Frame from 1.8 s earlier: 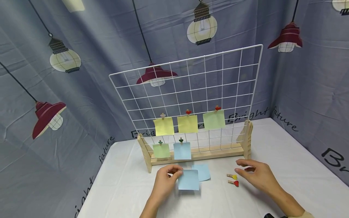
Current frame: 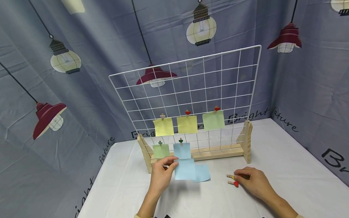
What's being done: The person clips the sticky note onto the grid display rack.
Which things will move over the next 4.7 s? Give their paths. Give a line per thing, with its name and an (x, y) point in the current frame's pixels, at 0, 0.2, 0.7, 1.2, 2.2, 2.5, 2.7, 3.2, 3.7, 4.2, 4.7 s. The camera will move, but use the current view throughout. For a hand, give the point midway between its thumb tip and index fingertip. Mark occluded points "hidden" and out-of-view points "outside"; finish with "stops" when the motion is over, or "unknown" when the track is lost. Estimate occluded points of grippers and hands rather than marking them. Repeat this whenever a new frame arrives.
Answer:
light blue sticky note: (185, 170) (185, 169) (185, 170) (186, 170) (192, 171) (195, 169) (197, 168) (199, 168) (197, 170) stops
wooden clip with yellow decoration: (232, 176) (231, 176) (231, 177) (231, 176) (233, 159) (230, 156) (226, 169) (227, 177) (226, 178) (224, 176) (225, 172)
left hand: (183, 161) (183, 161) (183, 162) (183, 161) (190, 162) (193, 161) (195, 160) (197, 160) (195, 163) stops
right hand: (238, 176) (238, 177) (238, 177) (238, 176) (239, 159) (237, 156) (234, 159) (231, 162) (228, 174) (227, 177) (229, 173)

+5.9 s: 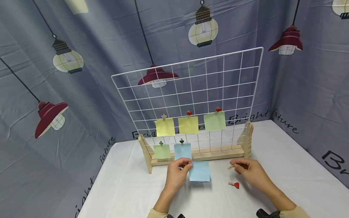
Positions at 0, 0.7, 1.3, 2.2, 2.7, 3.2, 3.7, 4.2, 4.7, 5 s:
light blue sticky note: (200, 171) (200, 170) (201, 167) (202, 160) (203, 156) (203, 152) (204, 151) (203, 150) stops
wooden clip with yellow decoration: (232, 167) (232, 162) (227, 154) (217, 149) (215, 145) (212, 143) (208, 140) stops
left hand: (197, 163) (198, 162) (199, 160) (200, 152) (200, 149) (200, 146) stops
right hand: (237, 166) (235, 161) (233, 153) (224, 148) (221, 144) (219, 141) (213, 139) (211, 139) stops

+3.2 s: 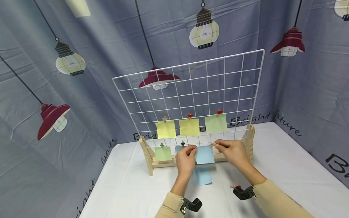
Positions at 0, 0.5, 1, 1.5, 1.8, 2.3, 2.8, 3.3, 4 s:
wooden clip with yellow decoration: (213, 145) (209, 142) (207, 142) stops
left hand: (201, 148) (201, 147) (202, 146) (202, 145) (201, 145) (200, 147) (199, 153) (195, 160) (190, 163)
right hand: (220, 143) (215, 141) (212, 141) (211, 140) (211, 140) (215, 143) (220, 150) (231, 157) (244, 164)

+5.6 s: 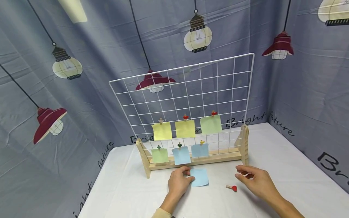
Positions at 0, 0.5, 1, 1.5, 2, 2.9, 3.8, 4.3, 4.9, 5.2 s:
light blue sticky note: (199, 177) (200, 177) (199, 178) (198, 174) (198, 169) (198, 167) (198, 168) (197, 167) (199, 167) (201, 166)
wooden clip with red heart: (232, 188) (232, 188) (232, 188) (232, 188) (232, 188) (230, 187) (231, 188) (231, 184) (232, 177) (232, 173)
left hand: (197, 174) (198, 175) (197, 174) (196, 169) (194, 165) (195, 163) (195, 165) (194, 164) (197, 163) (199, 162)
right hand: (240, 172) (239, 173) (240, 173) (239, 175) (239, 178) (236, 185) (236, 189) (237, 185) (236, 177) (235, 173)

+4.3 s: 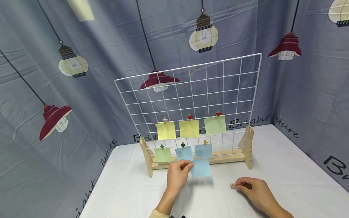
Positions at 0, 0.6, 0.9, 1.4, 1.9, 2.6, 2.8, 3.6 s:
light blue sticky note: (201, 168) (203, 167) (205, 167) (212, 164) (218, 163) (225, 157) (227, 155) (229, 152)
wooden clip with red heart: (234, 185) (235, 178) (236, 175) (234, 165) (234, 157) (232, 149) (231, 147) (230, 142)
left hand: (198, 164) (200, 163) (202, 162) (210, 159) (216, 157) (222, 152) (223, 150) (225, 147)
right hand: (241, 186) (240, 179) (239, 174) (239, 163) (240, 156) (238, 147) (238, 145) (236, 140)

